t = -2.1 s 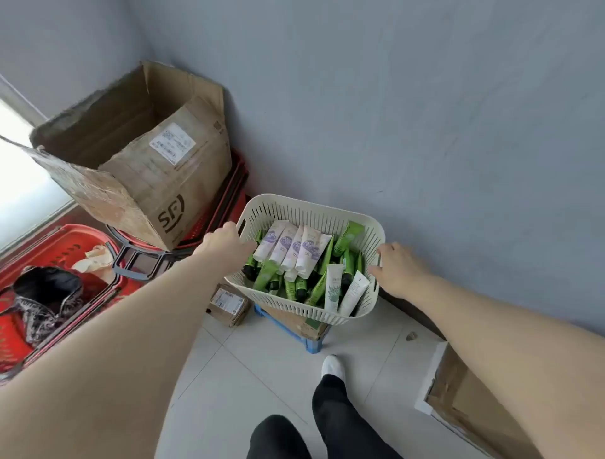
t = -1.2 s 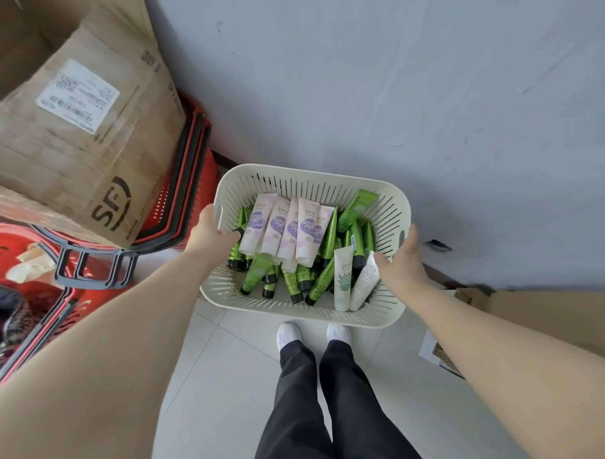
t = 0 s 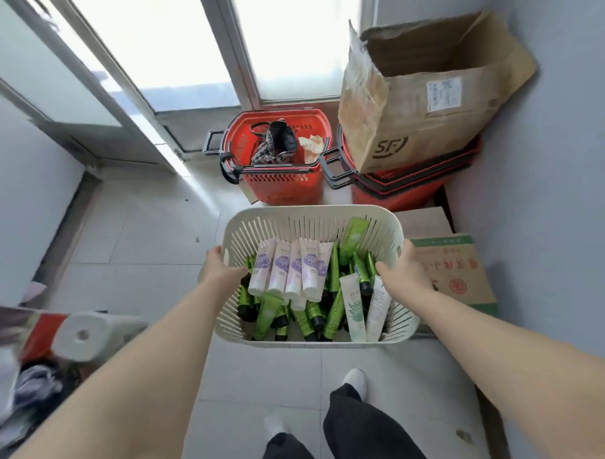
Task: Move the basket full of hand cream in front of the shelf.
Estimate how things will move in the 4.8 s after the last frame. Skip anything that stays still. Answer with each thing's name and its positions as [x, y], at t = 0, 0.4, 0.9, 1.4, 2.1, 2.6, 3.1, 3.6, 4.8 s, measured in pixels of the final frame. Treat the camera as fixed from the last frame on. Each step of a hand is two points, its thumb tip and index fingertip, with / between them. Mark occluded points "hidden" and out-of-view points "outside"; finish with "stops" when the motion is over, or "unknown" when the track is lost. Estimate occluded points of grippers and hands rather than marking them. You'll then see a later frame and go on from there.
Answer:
white slotted plastic basket: [315, 275] [200, 364] outside outside outside outside outside outside outside
left hand: [246, 269]/[222, 247] [108, 398]/[82, 379] outside outside outside outside outside outside outside
right hand: [381, 262]/[404, 242] [257, 319]/[276, 284] outside/[40, 444] outside outside outside outside outside outside

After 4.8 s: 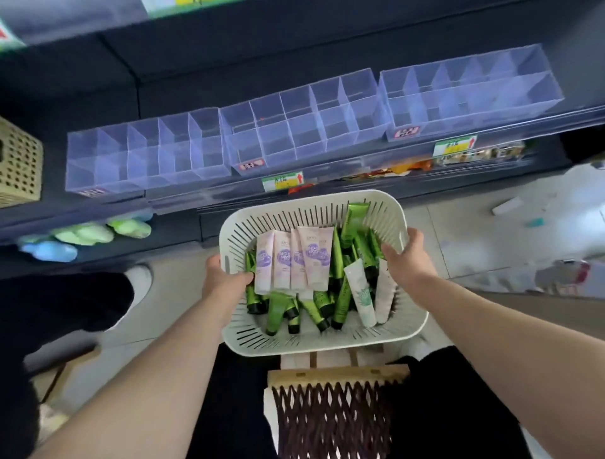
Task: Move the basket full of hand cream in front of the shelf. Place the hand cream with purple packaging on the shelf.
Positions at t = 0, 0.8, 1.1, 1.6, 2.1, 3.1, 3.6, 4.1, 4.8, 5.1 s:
white slotted plastic basket: [320, 274] [314, 243] [319, 241] stops
purple hand cream tube: [265, 261] [265, 261] [265, 261] [265, 261] [265, 261] [265, 261] [265, 261] [265, 261] [272, 233] [276, 227]
purple hand cream tube: [313, 257] [313, 257] [313, 257] [313, 257] [313, 257] [313, 257] [313, 257] [313, 257] [319, 243] [303, 238]
left hand: [252, 272]/[229, 256] [256, 245]/[234, 237] [265, 250]/[245, 231] [280, 223]/[292, 214] [249, 195]/[246, 170] [247, 188]/[237, 152] [265, 205]/[268, 191] [271, 233]/[277, 230] [276, 237]/[264, 224] [277, 232]/[273, 227]
right hand: [388, 244]/[407, 229] [367, 229]/[388, 202] [354, 242]/[346, 214] [331, 222]/[328, 200] [299, 191]/[294, 158] [288, 183]/[281, 146] [315, 214]/[307, 197] [306, 232]/[308, 221] [310, 229]/[307, 219] [298, 243]/[301, 222]

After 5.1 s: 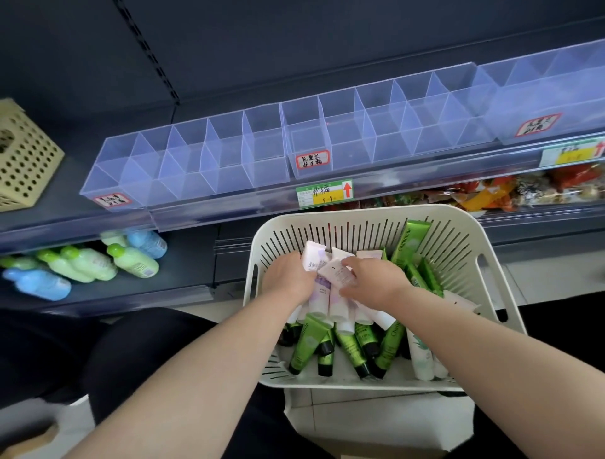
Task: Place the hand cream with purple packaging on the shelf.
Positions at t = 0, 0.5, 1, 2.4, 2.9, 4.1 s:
purple hand cream tube: [310, 267] [300, 254] [189, 168] [211, 106] [207, 116] [207, 116]
purple hand cream tube: [348, 284] [365, 264] [288, 160] [261, 105] [259, 97] [264, 93]
left hand: [312, 271]/[307, 265] [304, 233]/[294, 230] [183, 133]/[168, 117] [186, 76]/[200, 53] [187, 73]/[200, 39] [304, 265]/[311, 263]
right hand: [341, 289]/[345, 261] [351, 241]/[359, 249] [295, 119]/[283, 107] [257, 84]/[245, 38] [275, 98]/[257, 40] [337, 280]/[332, 263]

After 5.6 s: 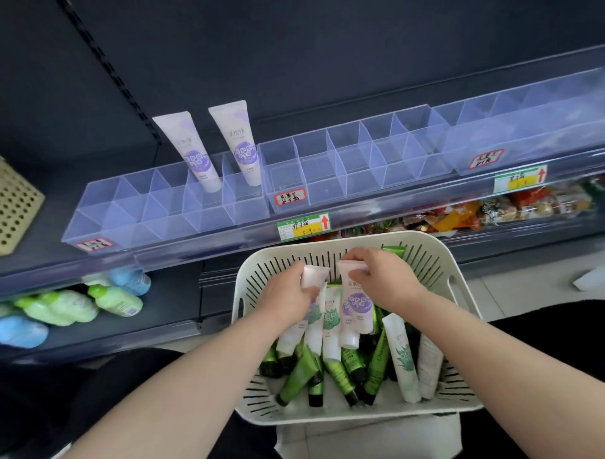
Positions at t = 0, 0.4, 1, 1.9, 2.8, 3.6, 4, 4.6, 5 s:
purple hand cream tube: [310, 293] [229, 256] [59, 157] [126, 170] [118, 173] stops
purple hand cream tube: [356, 296] [293, 259] [124, 148] [152, 167] [150, 158] stops
purple hand cream tube: [350, 331] [350, 331] [350, 331] [350, 331] [350, 331] [350, 331] [352, 308] [355, 310] [358, 318]
white hand cream tube with green leaf print: [402, 357] [402, 357] [402, 357] [402, 357] [402, 357] [402, 357] [409, 323] [411, 318] [407, 312]
left hand: [318, 287]/[309, 282] [229, 234]/[221, 216] [14, 138]/[7, 125] [83, 145]/[97, 136] [127, 162]/[143, 149] [333, 289]/[339, 292] [350, 291]/[343, 284] [361, 298]/[354, 296] [368, 290]/[360, 289]
right hand: [354, 269]/[341, 257] [291, 231]/[273, 219] [129, 122]/[103, 103] [152, 134]/[124, 118] [222, 175]/[194, 158] [403, 306]/[378, 292] [393, 284]/[386, 284] [403, 278]/[393, 274] [400, 273]/[389, 269]

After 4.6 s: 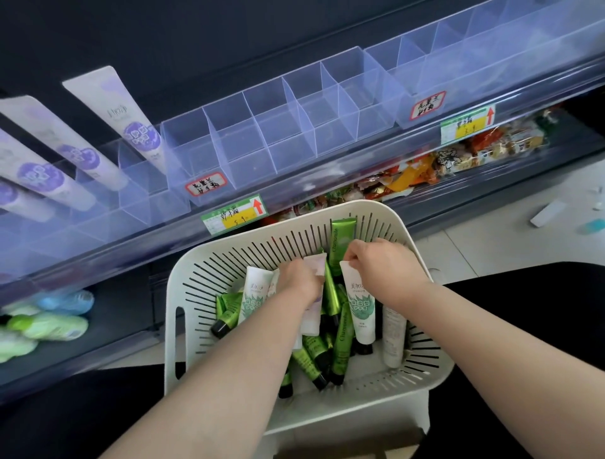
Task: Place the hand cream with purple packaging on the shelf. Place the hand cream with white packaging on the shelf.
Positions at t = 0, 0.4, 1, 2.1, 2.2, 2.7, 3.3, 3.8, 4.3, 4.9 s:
purple hand cream tube: [313, 293] [316, 302] [79, 270] outside outside outside stops
white hand cream tube with green leaf print: [360, 302] [356, 296] [146, 251] outside outside outside outside outside stops
white hand cream tube with green leaf print: [254, 296] [254, 296] [254, 296] [254, 296] [254, 296] [254, 296] [254, 296] [254, 296] [254, 296] [251, 316]
left hand: [319, 280]/[311, 278] [324, 271]/[316, 271] [14, 224]/[21, 216] outside outside outside outside outside [7, 228]/[29, 202] [253, 284]/[248, 273]
right hand: [356, 254]/[345, 251] [350, 251]/[338, 248] [120, 186]/[122, 182] outside outside outside outside outside [155, 232]/[151, 226] [288, 288]/[291, 265]

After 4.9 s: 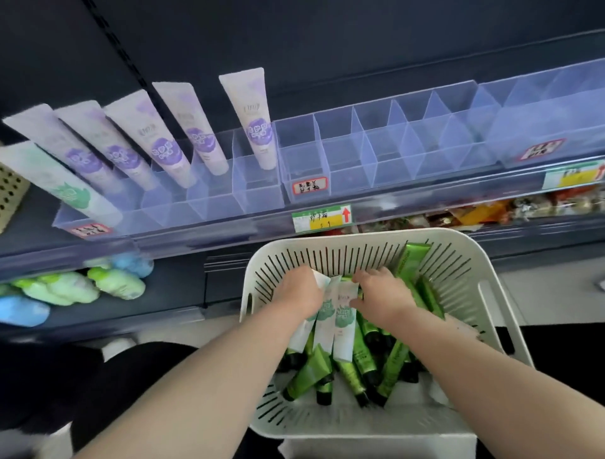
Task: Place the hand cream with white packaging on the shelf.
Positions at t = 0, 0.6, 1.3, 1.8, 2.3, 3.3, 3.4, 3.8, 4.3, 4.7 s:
white hand cream tube with green leaf print: [305, 317] [311, 323] [252, 245] [83, 153] [124, 179] [131, 184] [128, 183] [104, 172] stops
white hand cream tube with green leaf print: [345, 320] [352, 327] [303, 266] [119, 143] [147, 168] [154, 175] stops
left hand: [316, 287]/[311, 275] [326, 286]/[315, 288] [230, 218]/[232, 206] [2, 117]/[17, 98] [63, 144]/[77, 134] [53, 149]/[69, 121] [47, 146]/[62, 113] [136, 159]/[159, 140] [334, 273]/[347, 267] [353, 289]/[360, 287]
right hand: [350, 299]/[354, 277] [353, 304]/[359, 289] [301, 232]/[288, 217] [121, 85]/[99, 81] [143, 128]/[122, 121] [145, 140]/[111, 114] [144, 137]/[111, 104] [239, 167]/[206, 137] [450, 288]/[419, 275] [451, 345]/[438, 330]

